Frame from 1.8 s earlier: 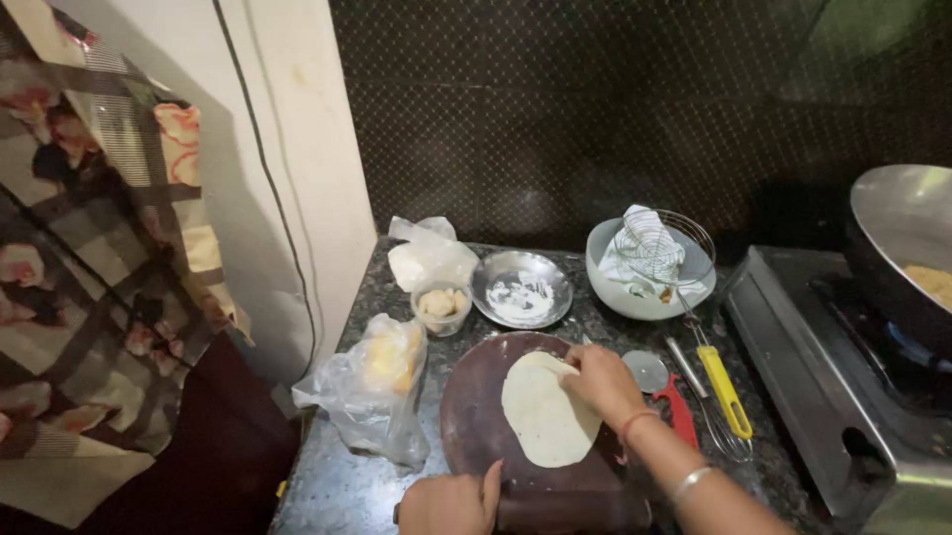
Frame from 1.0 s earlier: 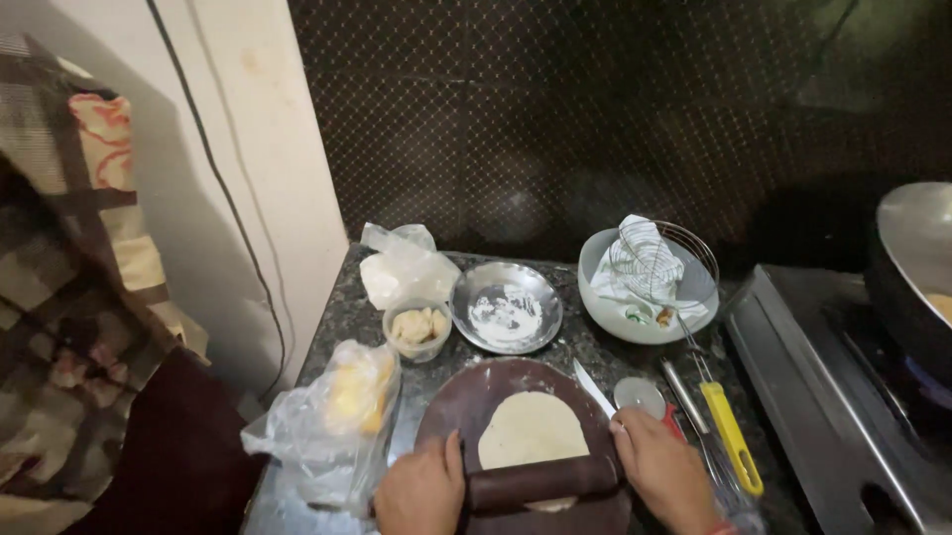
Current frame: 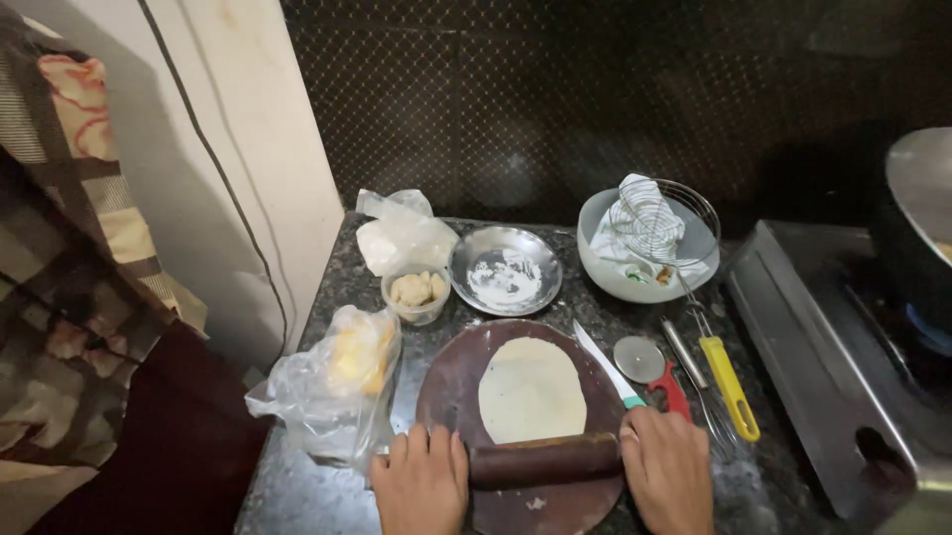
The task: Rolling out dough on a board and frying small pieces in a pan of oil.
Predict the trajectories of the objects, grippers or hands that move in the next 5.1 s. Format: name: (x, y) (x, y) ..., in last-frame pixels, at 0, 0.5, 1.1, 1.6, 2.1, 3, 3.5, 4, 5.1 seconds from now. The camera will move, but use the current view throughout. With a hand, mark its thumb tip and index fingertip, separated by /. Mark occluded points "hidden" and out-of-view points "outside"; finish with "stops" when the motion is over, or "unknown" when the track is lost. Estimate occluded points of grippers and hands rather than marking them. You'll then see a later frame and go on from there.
flat round dough sheet: (531, 395) (521, 409) (524, 418) stops
dark wooden rolling pin: (543, 461) outside outside (524, 405) (523, 412) (549, 436) (532, 373) (531, 469) hidden
left hand: (456, 436)/(442, 440) (480, 506)/outside (499, 511)/outside (439, 347)/(427, 367) (450, 368)/(432, 376) (461, 395)/(440, 399) (457, 306)/(441, 313) (451, 465)/(429, 477) (492, 494)/(479, 488)
right hand: (623, 432)/(627, 432) (529, 370)/(540, 349) (626, 478)/(637, 456) (589, 336)/(601, 338) (586, 353)/(602, 361) (628, 376)/(633, 377) (592, 303)/(596, 305) (580, 396)/(586, 383) (616, 425)/(616, 412)

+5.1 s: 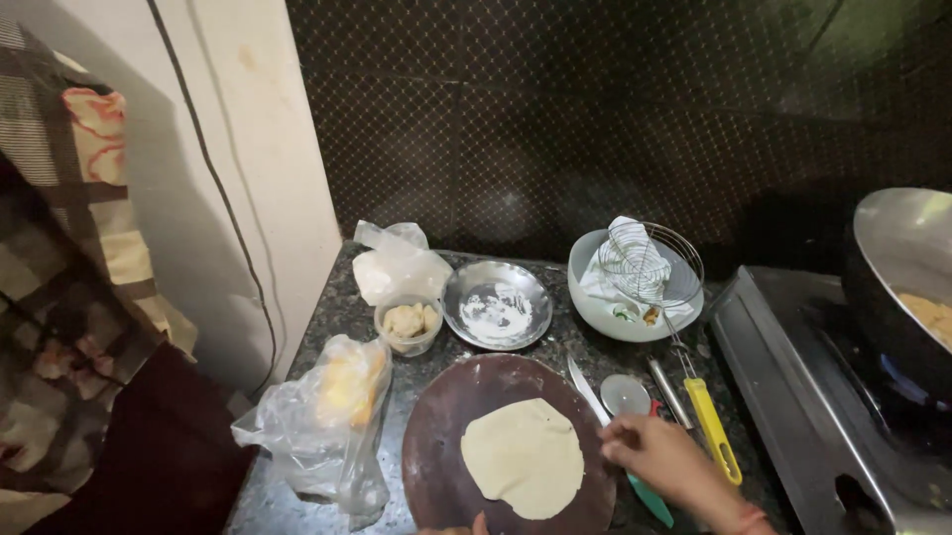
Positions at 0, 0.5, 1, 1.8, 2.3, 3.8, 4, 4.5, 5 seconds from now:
flat round dough sheet: (524, 456) (526, 451) (507, 395) (508, 445) (508, 445) (509, 450) (511, 457) (519, 360) (499, 410)
dark wooden rolling pin: hidden (548, 517) (560, 522) (506, 399) (526, 498) (526, 524) outside (549, 528) (510, 428)
left hand: (483, 520)/(471, 513) (464, 502)/(450, 515) (472, 499)/(453, 521) (434, 379)/(419, 411) (426, 480)/(416, 478) (451, 492)/(430, 524) (450, 506)/outside (474, 487)/(456, 510) (432, 377)/(419, 398)
right hand: (608, 451)/(608, 439) (541, 425)/(550, 418) (567, 434)/(537, 436) (572, 366)/(577, 367) (607, 463)/(605, 447) (533, 403)/(538, 377) (531, 416)/(535, 405) (537, 369)/(526, 358) (579, 396)/(585, 390)

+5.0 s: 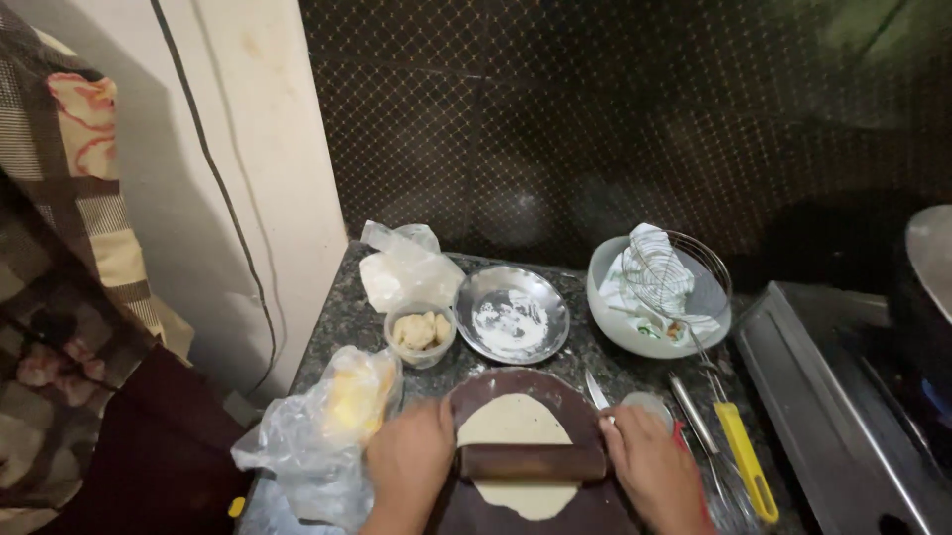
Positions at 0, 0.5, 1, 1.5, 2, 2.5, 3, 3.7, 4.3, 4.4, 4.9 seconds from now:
dark wooden rolling pin: (533, 462) (535, 449) (533, 503) (603, 524) hidden hidden hidden hidden hidden hidden hidden
wire skimmer with yellow handle: (705, 361) (705, 361) (705, 361) (694, 369) (911, 265) outside outside outside outside outside outside
left hand: (448, 402)/(433, 423) (461, 382)/(447, 394) (457, 460)/(436, 463) (532, 422)/(500, 385) (794, 367)/(741, 313) outside/(883, 308) (870, 349)/(808, 321) (906, 352)/(844, 335) (907, 358)/(843, 342) (904, 355)/(837, 345) (899, 356)/(839, 347)
right hand: (605, 425)/(612, 418) (611, 414)/(612, 414) (612, 469)/(611, 461) (679, 430)/(719, 383) outside outside outside outside outside outside outside

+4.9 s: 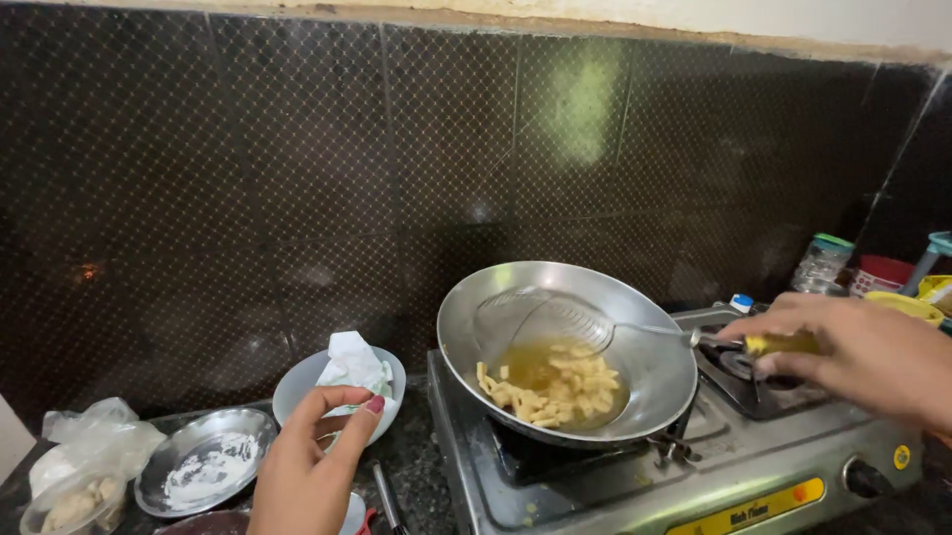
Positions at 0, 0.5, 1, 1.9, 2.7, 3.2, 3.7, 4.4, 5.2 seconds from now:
wire skimmer with yellow handle: (672, 333) (688, 340) (643, 362) (653, 380) (678, 322) (671, 352) (659, 349) (671, 341) (657, 358)
batch of small golden dough pieces: (556, 391) (557, 391) (533, 390) (547, 384) (550, 374) (558, 375) (547, 377) stops
right hand: (751, 374)/(719, 341) (777, 374)/(750, 338) (711, 399)/(690, 374) (735, 417)/(710, 388) (749, 366)/(731, 334) (736, 384)/(708, 351) (733, 389)/(707, 359) (752, 386)/(727, 350) (741, 405)/(707, 366)

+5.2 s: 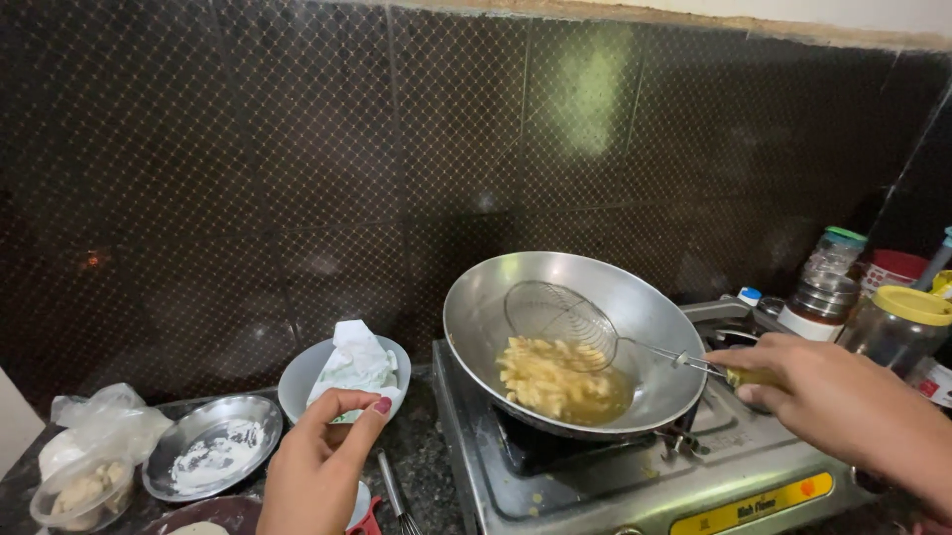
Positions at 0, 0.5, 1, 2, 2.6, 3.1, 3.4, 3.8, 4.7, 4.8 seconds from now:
wire skimmer with yellow handle: (662, 352) (684, 341) (642, 350) (675, 327) (670, 379) (711, 373) (714, 331) (701, 327) (663, 338) (654, 333)
right hand: (747, 400)/(713, 360) (760, 393)/(734, 355) (715, 391)/(683, 347) (742, 373)/(715, 335) (770, 426)/(727, 391) (806, 418)/(762, 383) (788, 377)/(758, 339) (766, 371)/(742, 334) (734, 383)/(712, 351) (720, 379)/(693, 340)

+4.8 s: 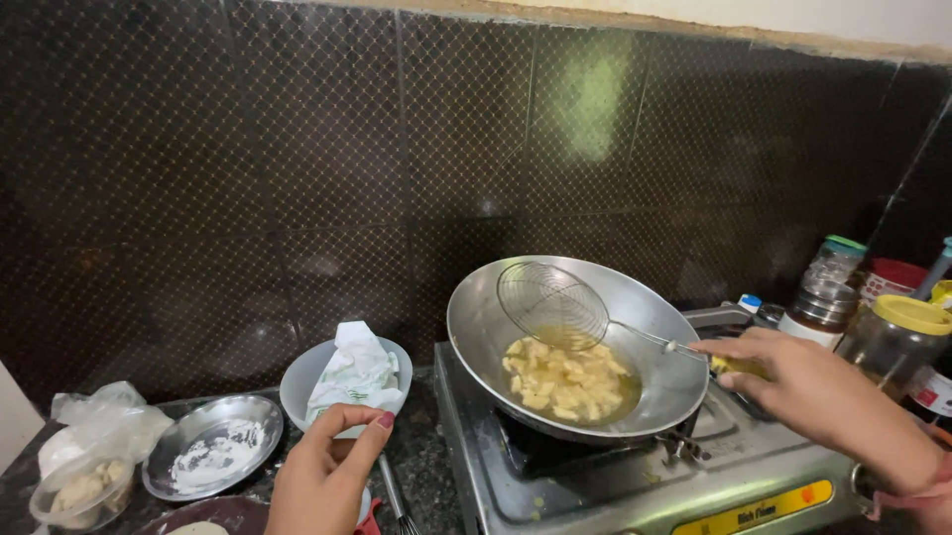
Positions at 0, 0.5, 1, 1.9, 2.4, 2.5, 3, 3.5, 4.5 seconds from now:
wire skimmer with yellow handle: (652, 337) (637, 355) (640, 355) (675, 359) (677, 351) (678, 342) (684, 341) (428, 348) (382, 424)
left hand: (383, 415)/(382, 423) (383, 411)/(383, 418) (382, 413)/(381, 422) (387, 417)/(383, 423) (386, 415)/(384, 423) (385, 415)/(383, 424) (376, 425)/(376, 427) (296, 457)/(299, 461) outside
right hand: (716, 383)/(690, 345) (707, 400)/(678, 356) (709, 397)/(683, 360) (751, 409)/(725, 373) (750, 401)/(726, 362) (757, 399)/(721, 359) (754, 388)/(737, 349) (487, 408)/(472, 356) (316, 495)/(328, 464)

